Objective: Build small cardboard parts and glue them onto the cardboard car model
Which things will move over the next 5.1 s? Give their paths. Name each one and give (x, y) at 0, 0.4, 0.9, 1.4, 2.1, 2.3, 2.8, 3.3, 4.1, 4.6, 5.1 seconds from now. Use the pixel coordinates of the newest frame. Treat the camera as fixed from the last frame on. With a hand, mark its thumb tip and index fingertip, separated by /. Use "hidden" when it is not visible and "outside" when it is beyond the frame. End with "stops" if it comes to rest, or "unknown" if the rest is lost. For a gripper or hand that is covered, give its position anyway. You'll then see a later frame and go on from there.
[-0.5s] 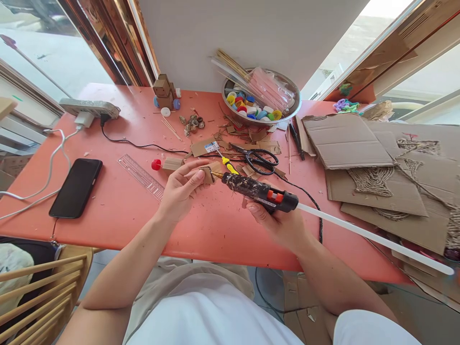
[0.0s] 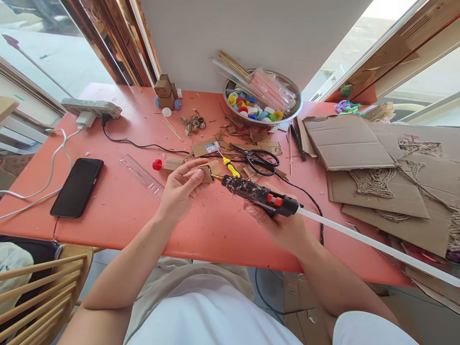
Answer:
folded cardboard strip: (206, 174) (205, 173) (204, 173) (207, 168) (214, 173) (213, 173) (213, 175) (214, 177) (214, 180) stops
small square cardboard piece: hidden hidden hidden (200, 170) (206, 175) (205, 174) (205, 176) (206, 179) (207, 181) stops
black hot glue gun: (261, 196) (255, 204) (246, 217) (229, 209) (229, 216) stops
left hand: (206, 169)/(207, 162) (205, 169)/(206, 161) (203, 168)/(203, 160) (201, 163)/(199, 160) (210, 170)/(209, 166) (210, 171)/(209, 167) (212, 174)/(210, 169) (207, 177)/(210, 169) (208, 180)/(209, 171) (209, 183)/(207, 171) (211, 185)/(208, 171)
right hand: (241, 200)/(248, 210) (241, 205)/(245, 210) (253, 210)/(246, 218) (241, 212)/(231, 208) (203, 183)/(208, 172) (207, 183)/(212, 175) (208, 183)/(212, 180) (208, 186)/(212, 182) (203, 191)/(213, 185) (206, 194)/(216, 191) (211, 191)/(223, 193)

